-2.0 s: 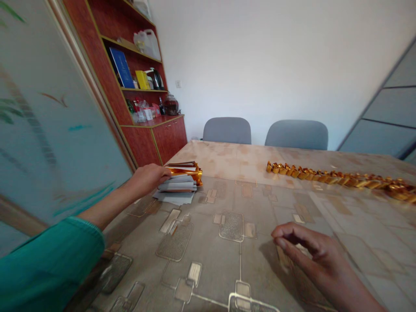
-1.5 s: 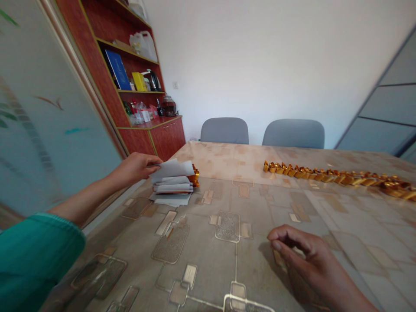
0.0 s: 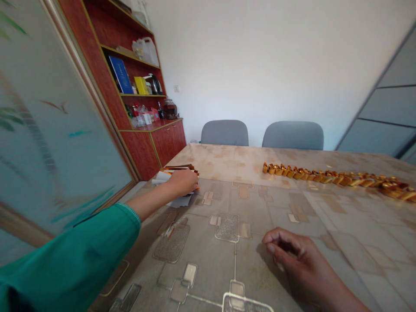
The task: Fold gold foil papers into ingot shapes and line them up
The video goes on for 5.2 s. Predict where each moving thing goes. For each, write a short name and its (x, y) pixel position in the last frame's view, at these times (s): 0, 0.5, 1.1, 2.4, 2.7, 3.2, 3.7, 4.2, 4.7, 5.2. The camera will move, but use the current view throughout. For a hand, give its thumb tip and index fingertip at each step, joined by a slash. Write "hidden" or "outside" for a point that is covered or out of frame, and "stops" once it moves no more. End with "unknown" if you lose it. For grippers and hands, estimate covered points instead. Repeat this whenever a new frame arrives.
gold foil paper sheet: (194, 176) (195, 170) (259, 241) (257, 286) (258, 282) (262, 284) (260, 282) (259, 281) (259, 280) (257, 277)
right hand: (265, 241)/(268, 254) (268, 237)/(266, 242) (271, 234)/(265, 221) (293, 296)/(287, 310) (278, 276)/(285, 287) (281, 275)/(288, 289) (280, 271)/(288, 286) (278, 269)/(284, 282) stops

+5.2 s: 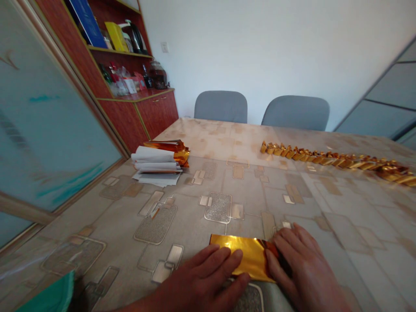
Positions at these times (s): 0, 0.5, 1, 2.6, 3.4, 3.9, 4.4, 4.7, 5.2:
gold foil paper sheet: (246, 257) (246, 256) (246, 256) (245, 257) (247, 257) (239, 241) (241, 243) (235, 244) (234, 240)
left hand: (232, 289)/(245, 279) (232, 289)/(245, 279) (230, 286)/(244, 278) (190, 286)/(216, 276) (214, 299)/(231, 283) (229, 263)/(229, 265) (218, 264)/(227, 262) (219, 245)/(218, 249) (223, 239)/(223, 234)

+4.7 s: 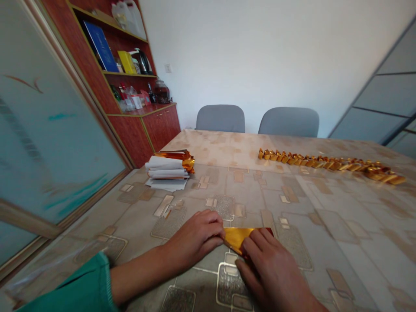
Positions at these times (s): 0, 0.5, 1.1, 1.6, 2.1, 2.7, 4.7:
left hand: (225, 239)/(224, 243) (228, 235)/(228, 230) (224, 233)/(223, 232) (221, 230)/(222, 233) (229, 249)/(238, 247) (218, 291)/(239, 253) (224, 290)/(240, 254)
right hand: (243, 255)/(241, 257) (238, 242)/(242, 255) (240, 238)/(241, 253) (237, 239)/(238, 246) (239, 241)/(238, 243) (236, 249)/(235, 242) (269, 258)/(260, 255)

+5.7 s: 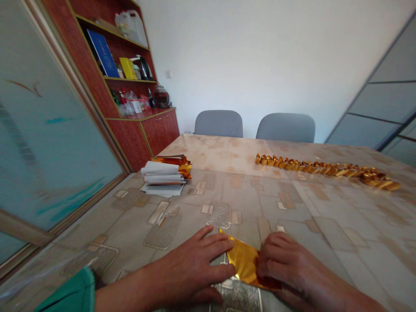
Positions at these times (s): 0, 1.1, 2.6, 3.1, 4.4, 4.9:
gold foil paper sheet: (246, 262) (244, 262) (221, 280) (225, 283) hidden hidden
left hand: (223, 305)/(241, 273) (231, 249)/(237, 248) (209, 298)/outside (222, 298)/(227, 270) unknown
right hand: (263, 281)/(261, 289) (251, 257)/(243, 251) (241, 282)/(229, 274) (230, 268)/(223, 263) unknown

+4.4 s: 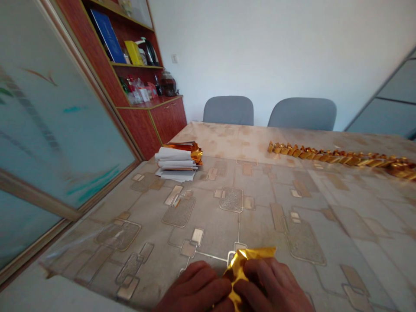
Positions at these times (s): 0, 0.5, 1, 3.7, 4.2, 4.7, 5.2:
gold foil paper sheet: hidden hidden (238, 275) (237, 278) (233, 290) (238, 294) (263, 240)

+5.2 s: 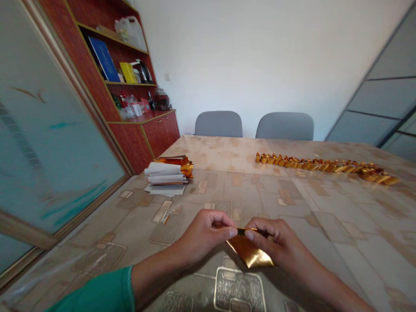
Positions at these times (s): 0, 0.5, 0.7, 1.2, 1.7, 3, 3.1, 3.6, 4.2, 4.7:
gold foil paper sheet: (249, 250) (246, 244) (245, 247) (249, 236) (248, 235) (241, 258) (243, 278) (242, 294) (246, 282) (246, 282)
left hand: (240, 231)/(237, 234) (233, 219)/(231, 225) (236, 229)/(234, 230) (238, 223)/(239, 217) (235, 218)/(235, 220) (240, 261)/(239, 247) (238, 281)/(240, 264) (231, 303)/outside (234, 290)/(232, 296) (240, 288)/(237, 293)
right hand: (244, 230)/(247, 250) (244, 227)/(245, 245) (243, 231)/(245, 250) (247, 222)/(247, 239) (247, 219)/(245, 236) (259, 278)/(243, 275) (257, 290)/(247, 293) outside/(247, 307) (253, 282)/(253, 291) (253, 279)/(253, 288)

